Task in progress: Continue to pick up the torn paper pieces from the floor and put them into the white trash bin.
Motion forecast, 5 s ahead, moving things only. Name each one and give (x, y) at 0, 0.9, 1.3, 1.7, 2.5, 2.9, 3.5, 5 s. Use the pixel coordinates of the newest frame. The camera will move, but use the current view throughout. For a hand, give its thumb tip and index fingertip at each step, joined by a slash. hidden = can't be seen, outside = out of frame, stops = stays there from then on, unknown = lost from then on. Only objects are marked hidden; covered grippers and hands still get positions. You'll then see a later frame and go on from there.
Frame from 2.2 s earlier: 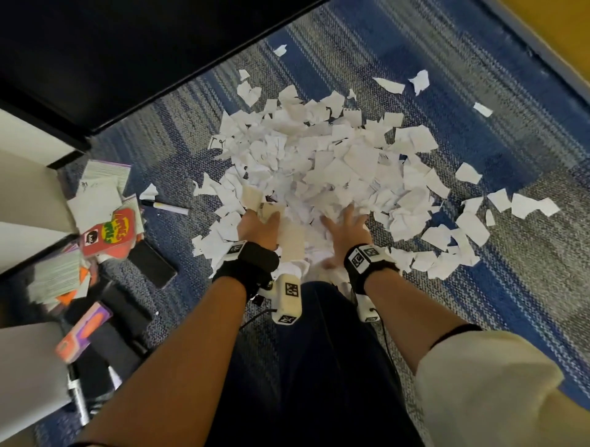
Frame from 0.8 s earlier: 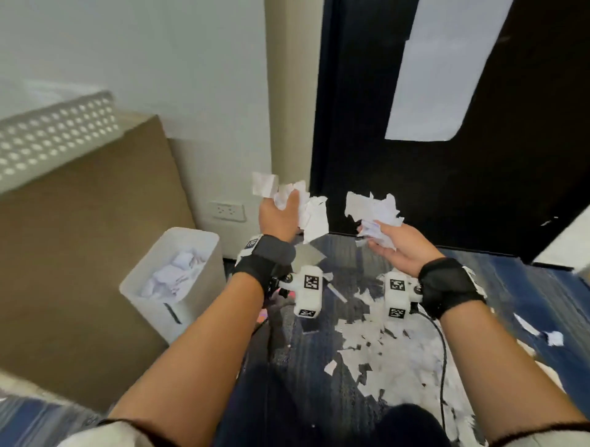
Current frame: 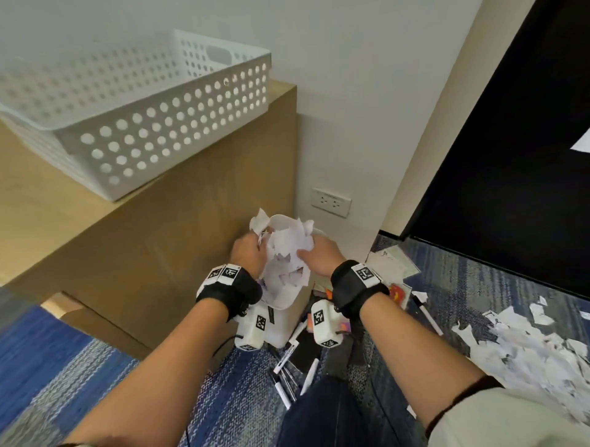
handful of torn white paper: hidden hidden hidden hidden hidden hidden (579, 437) (306, 205)
left hand: (265, 237)/(261, 237) (288, 279)/(276, 282) (279, 276)/(275, 274) (321, 273)/(322, 272) outside/(528, 412) outside outside (317, 213)/(316, 210)
right hand: (301, 251)/(298, 245) (307, 261)/(308, 272) (307, 257)/(308, 272) (354, 246)/(346, 244) outside outside outside (375, 225)/(373, 217)

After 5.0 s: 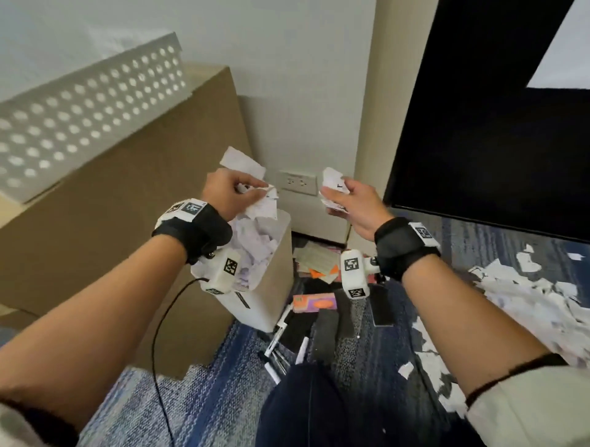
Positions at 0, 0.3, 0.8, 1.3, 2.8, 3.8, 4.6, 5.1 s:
handful of torn white paper: (252, 184) (242, 218) hidden hidden hidden hidden hidden hidden
handful of torn white paper: (333, 187) (273, 218) hidden hidden hidden hidden hidden hidden
left hand: (264, 191)/(264, 188) (249, 229)/(250, 227) (241, 248)/(242, 242) (261, 262)/(250, 253) (261, 276)/(270, 251) (264, 279)/(269, 258) (404, 278)/(408, 235) outside/(541, 322)
right hand: (324, 194)/(324, 187) (264, 225)/(272, 216) (279, 226)/(262, 221) (284, 221)/(273, 214) (276, 232)/(272, 207) (279, 232)/(271, 207) (469, 273)/(480, 249) outside

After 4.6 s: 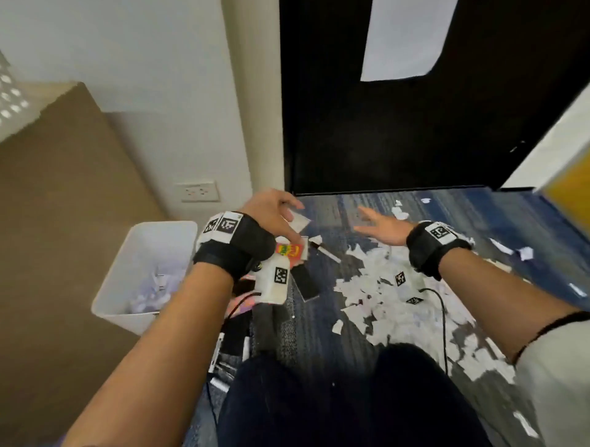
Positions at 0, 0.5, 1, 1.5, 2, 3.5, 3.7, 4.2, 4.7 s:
left hand: (305, 243)/(301, 208) (452, 281)/(412, 250) (435, 331)/(416, 284) (429, 314)/(428, 301) (408, 281)/(410, 274) (429, 305)/(422, 298) (437, 283)/(433, 272) (465, 309)/(446, 294) (460, 301)/(449, 301)
right hand: (354, 227)/(358, 208) (503, 364)/(509, 354) (466, 368)/(478, 347) (467, 367)/(477, 350) (473, 343)/(472, 338) stops

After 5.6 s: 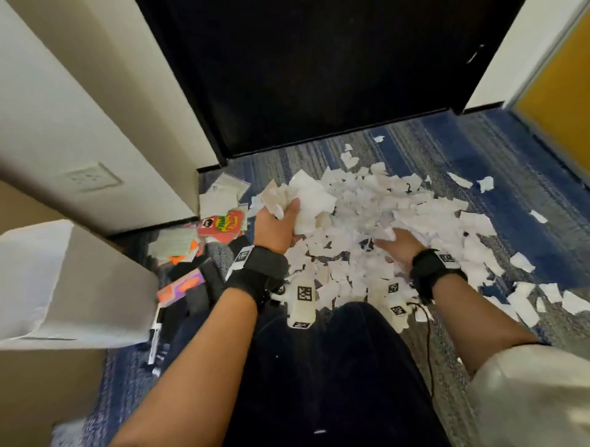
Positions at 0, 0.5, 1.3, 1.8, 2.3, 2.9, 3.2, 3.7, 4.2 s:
handful of torn white paper: (298, 197) (23, 201) (12, 282) hidden hidden hidden hidden hidden hidden
handful of torn white paper: (383, 233) (179, 177) (23, 249) hidden hidden hidden hidden hidden hidden
left hand: (295, 200)/(292, 199) (17, 201)/(32, 204) (38, 287)/(37, 286) (60, 263)/(66, 269) (44, 291)/(45, 292) (196, 185)/(199, 179) (303, 211)/(301, 200) (369, 219)/(349, 187) (366, 224)/(367, 210)
right hand: (375, 239)/(381, 232) (165, 178)/(165, 181) (22, 247)/(26, 235) (61, 244)/(67, 251) (50, 252)/(54, 258) (309, 200)/(314, 200) (387, 220)/(413, 197) (395, 237)/(412, 210) (416, 235)/(411, 224)

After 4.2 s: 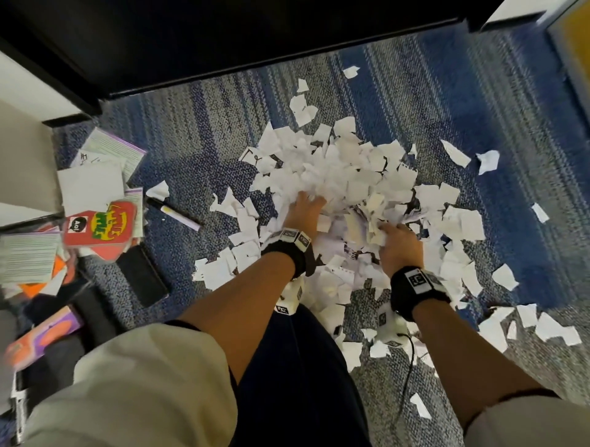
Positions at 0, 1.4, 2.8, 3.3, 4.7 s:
handful of torn white paper: (312, 201) (148, 226) outside outside hidden
handful of torn white paper: (383, 224) (350, 150) outside outside hidden
left hand: (319, 228)/(322, 204) (96, 181)/(110, 241) outside outside outside
right hand: (385, 246)/(381, 225) (333, 191)/(349, 180) outside outside outside

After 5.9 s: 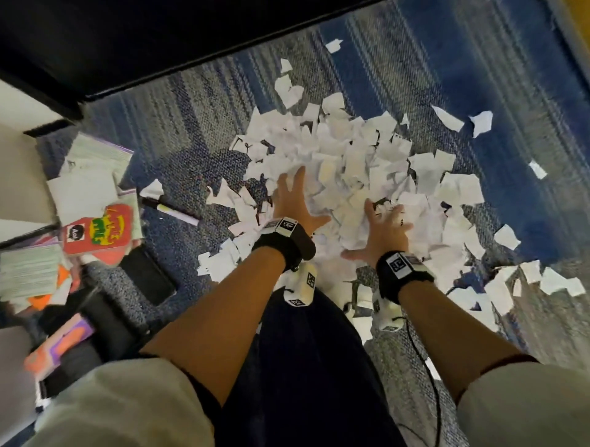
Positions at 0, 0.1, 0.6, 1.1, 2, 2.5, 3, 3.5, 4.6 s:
handful of torn white paper: hidden hidden (319, 168) (298, 175) (214, 169) hidden outside outside hidden
handful of torn white paper: hidden hidden hidden (365, 221) (403, 182) outside outside outside hidden
left hand: (329, 215)/(301, 168) (340, 212)/(316, 156) (327, 182)/(322, 165) (306, 186)/(292, 192) (227, 189)/(223, 204) outside outside outside outside
right hand: (341, 255)/(371, 200) (341, 254)/(372, 200) (340, 253)/(371, 200) (360, 247)/(351, 230) (401, 205)/(402, 164) outside outside outside outside

